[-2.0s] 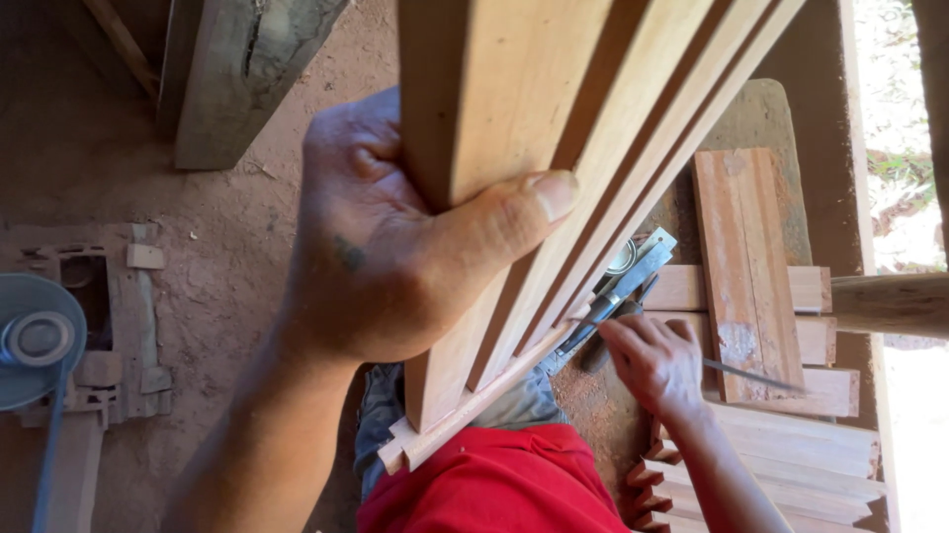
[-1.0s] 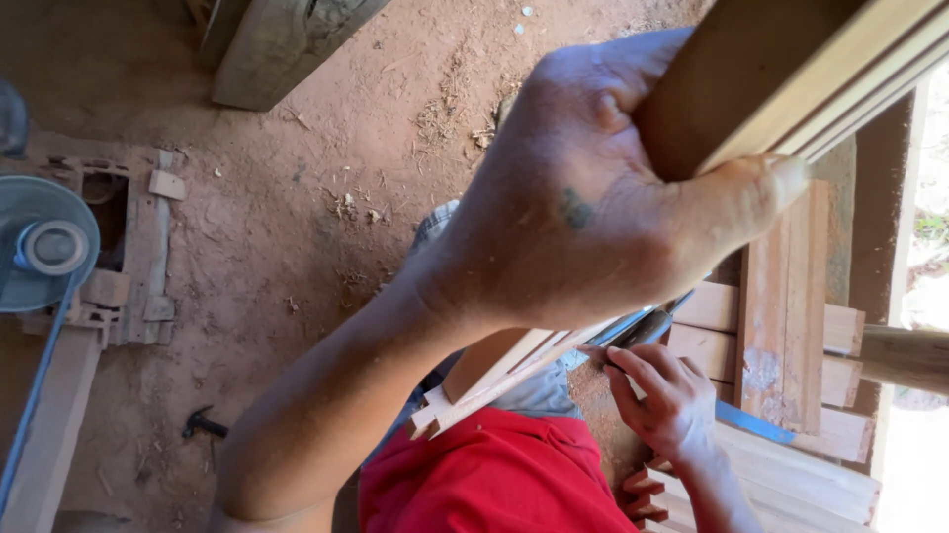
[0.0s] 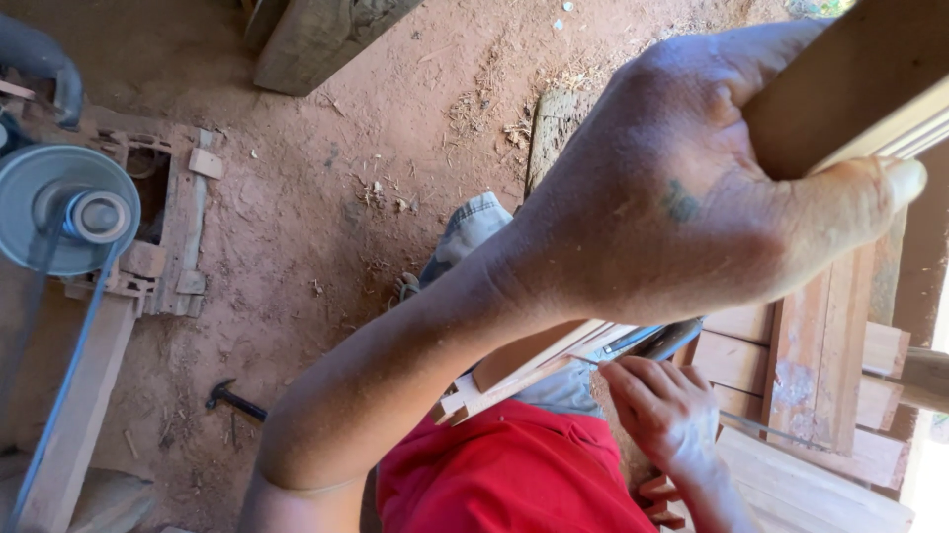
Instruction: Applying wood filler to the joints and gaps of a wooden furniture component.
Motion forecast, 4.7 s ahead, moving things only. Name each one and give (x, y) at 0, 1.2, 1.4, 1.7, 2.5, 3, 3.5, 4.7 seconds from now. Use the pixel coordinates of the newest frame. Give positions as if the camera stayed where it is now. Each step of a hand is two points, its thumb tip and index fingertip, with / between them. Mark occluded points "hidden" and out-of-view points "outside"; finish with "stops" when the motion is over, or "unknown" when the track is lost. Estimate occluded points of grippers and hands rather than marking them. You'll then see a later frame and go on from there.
slatted wooden panel: (830, 133) (827, 133) (838, 137) (833, 138) (846, 139) (844, 141) (848, 143) (855, 156)
thin metal blade: (703, 406) (685, 406) (693, 413) (694, 417) (692, 416) (701, 402) (736, 404) (710, 411)
left hand: (866, 195)/(896, 105) (860, 191)/(893, 114) (841, 202)/(905, 116) (887, 193)/(927, 118) (878, 194)/(928, 112) (889, 198)/(916, 137) (899, 198)/(936, 128) (907, 210)/(938, 122)

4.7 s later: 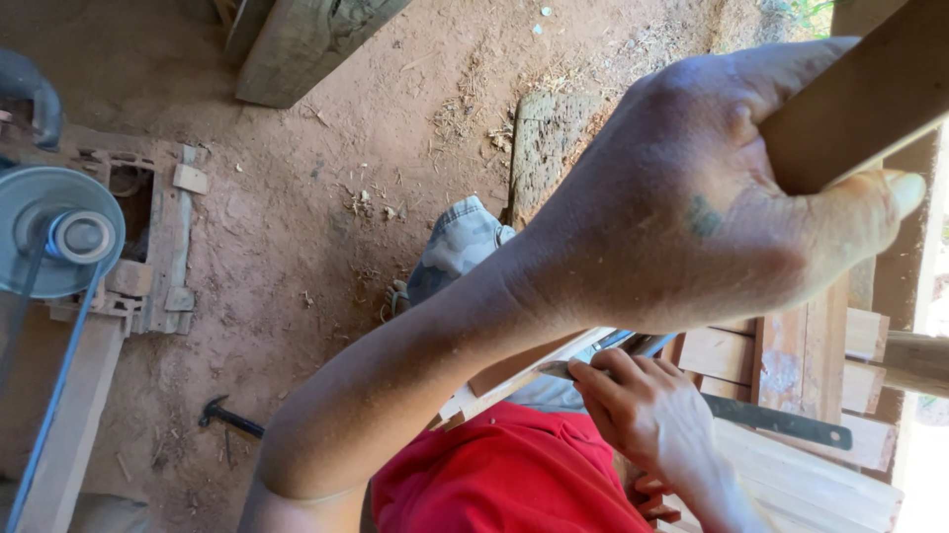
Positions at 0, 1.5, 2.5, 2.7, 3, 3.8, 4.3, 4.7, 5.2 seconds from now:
slatted wooden panel: (827, 148) (829, 144) (798, 120) (810, 121) (803, 125) (795, 117) (806, 125) (811, 130) (804, 121)
thin metal blade: (700, 404) (682, 438) (673, 406) (645, 407) (630, 403) (642, 395) (664, 404) (670, 395) (668, 393)
left hand: (879, 199)/(903, 113) (890, 198)/(896, 151) (825, 183)/(865, 114) (835, 169)/(870, 100) (832, 168)/(859, 115) (824, 170)/(861, 92) (843, 167)/(859, 127) (848, 173)/(878, 97) (840, 171)/(857, 126)
right hand: (586, 392)/(579, 369) (609, 383)/(606, 366) (603, 419)/(576, 389) (575, 416)/(559, 385) (560, 412)/(537, 386) (579, 415)/(559, 386) (578, 419)/(547, 381) (575, 414)/(552, 380) (577, 409)/(554, 377)

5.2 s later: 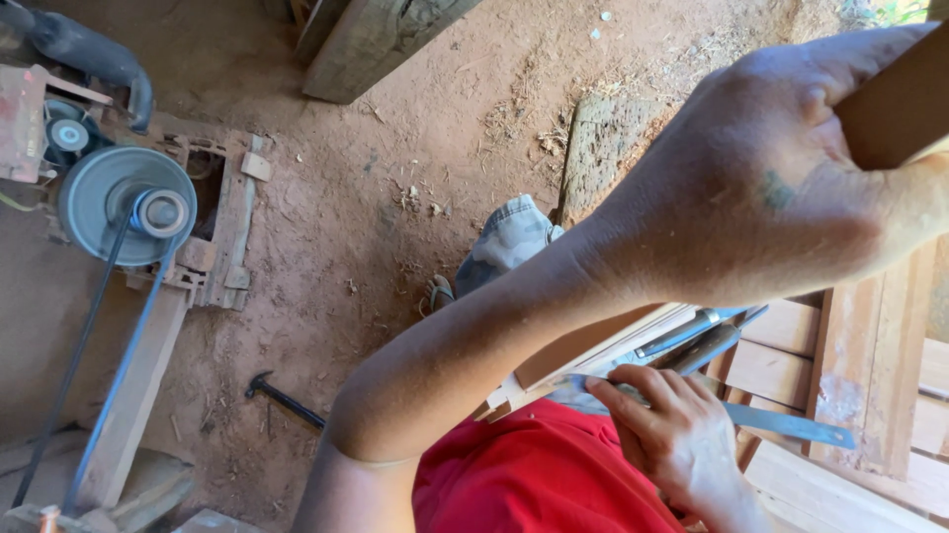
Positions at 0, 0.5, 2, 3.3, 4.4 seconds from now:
slatted wooden panel: (890, 133) (887, 139) (900, 123) (846, 144) (914, 160)
thin metal blade: (712, 410) (691, 421) (721, 454) (726, 453) (726, 434)
left hand: (927, 185)/(948, 141) (928, 190)/outside (904, 187)/(924, 139) (579, 323)/(590, 301) outside
right hand: (613, 418)/(593, 383) (597, 427)/(577, 392) (629, 413)/(613, 384) (623, 433)/(608, 394) (611, 429)/(578, 382)

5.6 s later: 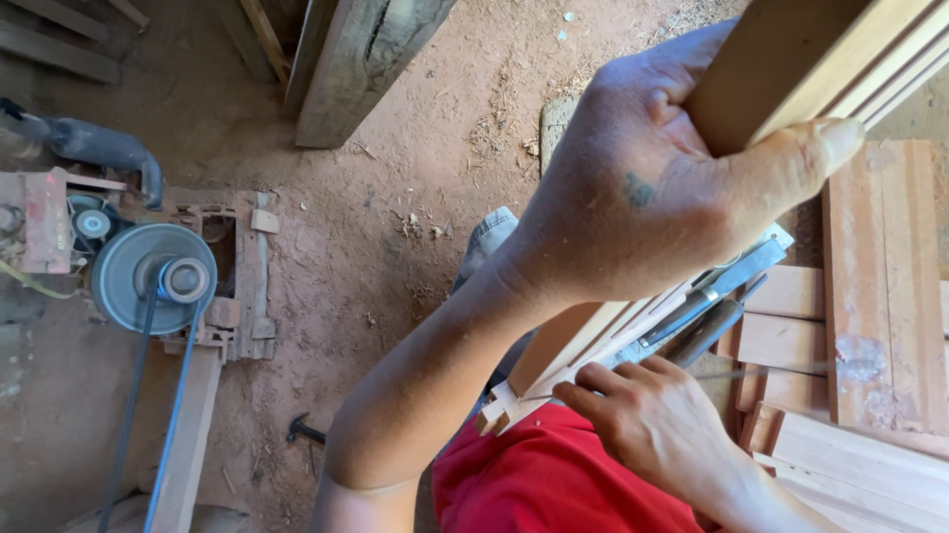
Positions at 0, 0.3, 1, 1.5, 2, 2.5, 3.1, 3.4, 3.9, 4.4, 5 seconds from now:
slatted wooden panel: (778, 110) (785, 103) (775, 98) (735, 201) (730, 202) (729, 203) (734, 203) (727, 205) (744, 225) (810, 153) (641, 83)
thin metal blade: (697, 378) (704, 391) (726, 397) (685, 370) (683, 370) (713, 424) (688, 368) (683, 369) (693, 364) (784, 329) (862, 299)
left hand: (823, 154)/(828, 92) (816, 151)/(824, 93) (808, 143)/(831, 87) (798, 124)/(806, 94) (795, 110)/(796, 87) (793, 115)/(794, 90) (785, 121)/(785, 102) (772, 130)/(769, 115) (795, 149)/(795, 125) (759, 178)/(739, 180) (453, 246)/(475, 164)
right hand: (596, 415)/(557, 384) (594, 428)/(562, 391) (610, 432)/(572, 390) (592, 413)/(565, 382) (596, 418)/(568, 385) (583, 436)/(556, 386) (594, 405)/(565, 381) (593, 410)/(568, 387) (600, 411)/(570, 388) (599, 447)/(574, 425) (874, 286)/(854, 274)

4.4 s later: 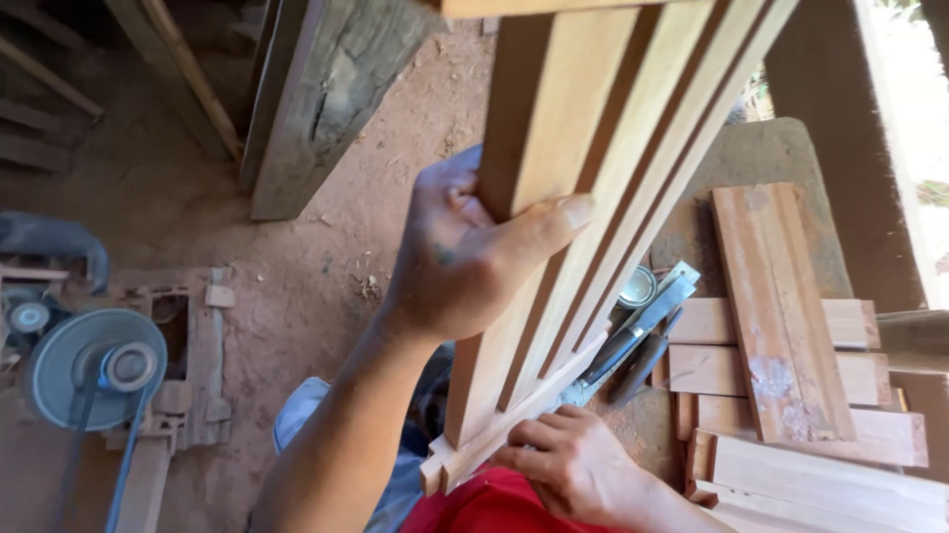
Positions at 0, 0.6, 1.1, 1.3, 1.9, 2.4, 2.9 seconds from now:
slatted wooden panel: (608, 192) (473, 149) (449, 159) (437, 181) (368, 183) (389, 179) (396, 174)
thin metal blade: (691, 341) (764, 306) (731, 219) (725, 204) (750, 48) (752, 102) (758, 86)
left hand: (574, 215)/(565, 218) (327, 297)/(353, 223) (335, 222)/(360, 208) (300, 245)/(334, 198) (200, 168)/(221, 143) (235, 174)/(241, 144) (248, 167)/(248, 128)
right hand: (531, 477)/(504, 457) (769, 294)/(754, 285) (733, 225)/(730, 200) (721, 204)/(725, 170) (647, 47)/outside (637, 62)/(622, 11) (649, 50)/(644, 4)

